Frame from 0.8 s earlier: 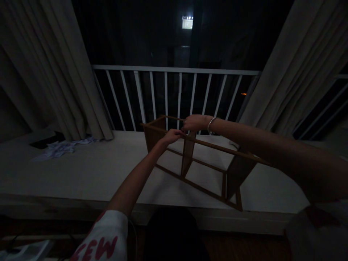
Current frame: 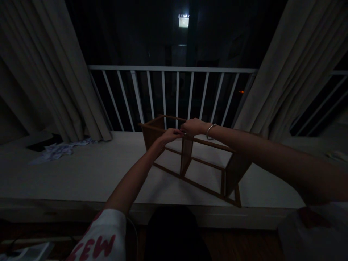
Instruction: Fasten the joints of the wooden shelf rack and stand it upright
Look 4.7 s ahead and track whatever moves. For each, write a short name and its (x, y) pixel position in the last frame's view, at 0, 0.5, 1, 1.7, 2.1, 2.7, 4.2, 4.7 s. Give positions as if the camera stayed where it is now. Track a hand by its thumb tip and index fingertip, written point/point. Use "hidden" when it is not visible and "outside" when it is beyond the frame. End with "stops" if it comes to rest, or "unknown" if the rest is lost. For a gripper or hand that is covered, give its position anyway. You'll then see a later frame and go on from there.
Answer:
right hand: (184, 133)/(185, 131) (183, 131)/(185, 132) (185, 133)/(185, 133) (185, 131)/(186, 135) (182, 130)/(184, 134) (183, 133)/(186, 132) (182, 127)/(185, 129) (193, 133)/(192, 131)

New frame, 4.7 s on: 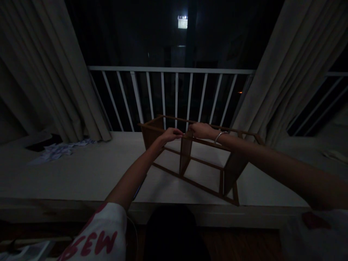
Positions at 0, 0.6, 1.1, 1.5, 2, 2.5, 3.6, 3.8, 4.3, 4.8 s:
wooden shelf rack: (190, 152) (191, 153) (186, 149) (181, 148) (177, 147) (176, 147) (177, 147) (176, 146) (177, 147) (172, 144)
left hand: (182, 137)/(183, 135) (183, 137)/(183, 135) (180, 135)/(181, 134) (173, 133)/(173, 132) (170, 133)/(171, 131) (170, 133)/(171, 132) (170, 133)/(171, 131) (171, 133)/(171, 131) (171, 132)/(172, 129) (166, 132)/(166, 131)
right hand: (192, 132)/(191, 130) (192, 140)/(191, 136) (188, 136)/(188, 134) (180, 133)/(182, 133) (178, 130)/(179, 130) (179, 161)/(176, 163) (181, 186)/(180, 184) (193, 179)/(190, 173) (226, 146)/(228, 141) (219, 138)/(220, 136)

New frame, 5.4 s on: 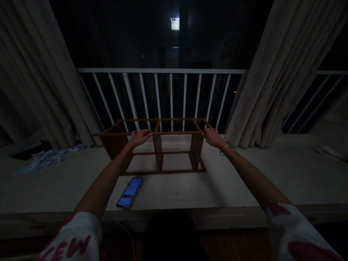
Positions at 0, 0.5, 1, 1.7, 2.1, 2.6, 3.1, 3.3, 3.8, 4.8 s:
left hand: (152, 134)/(152, 134) (149, 134)/(149, 133) (147, 134)/(147, 134) (147, 134)/(147, 134) (147, 134)/(147, 134) (147, 134)/(147, 134) (147, 134)/(147, 134) (147, 134)/(147, 133) (147, 135)/(148, 133) (149, 197)/(153, 188)
right hand: (204, 135)/(204, 133) (201, 135)/(201, 133) (200, 135)/(200, 134) (199, 136)/(200, 133) (199, 136)/(201, 133) (200, 136)/(201, 133) (200, 135)/(200, 133) (200, 136)/(200, 133) (200, 135)/(200, 133) (199, 194)/(197, 185)

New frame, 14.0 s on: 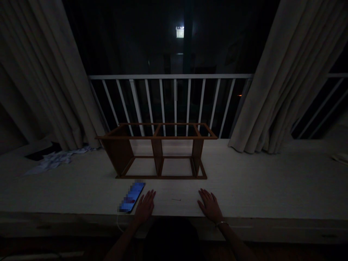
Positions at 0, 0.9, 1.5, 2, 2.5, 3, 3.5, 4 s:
left hand: (152, 203)/(156, 194) (132, 174)/(132, 174) (130, 183)/(128, 186) (132, 185)/(132, 186) unknown

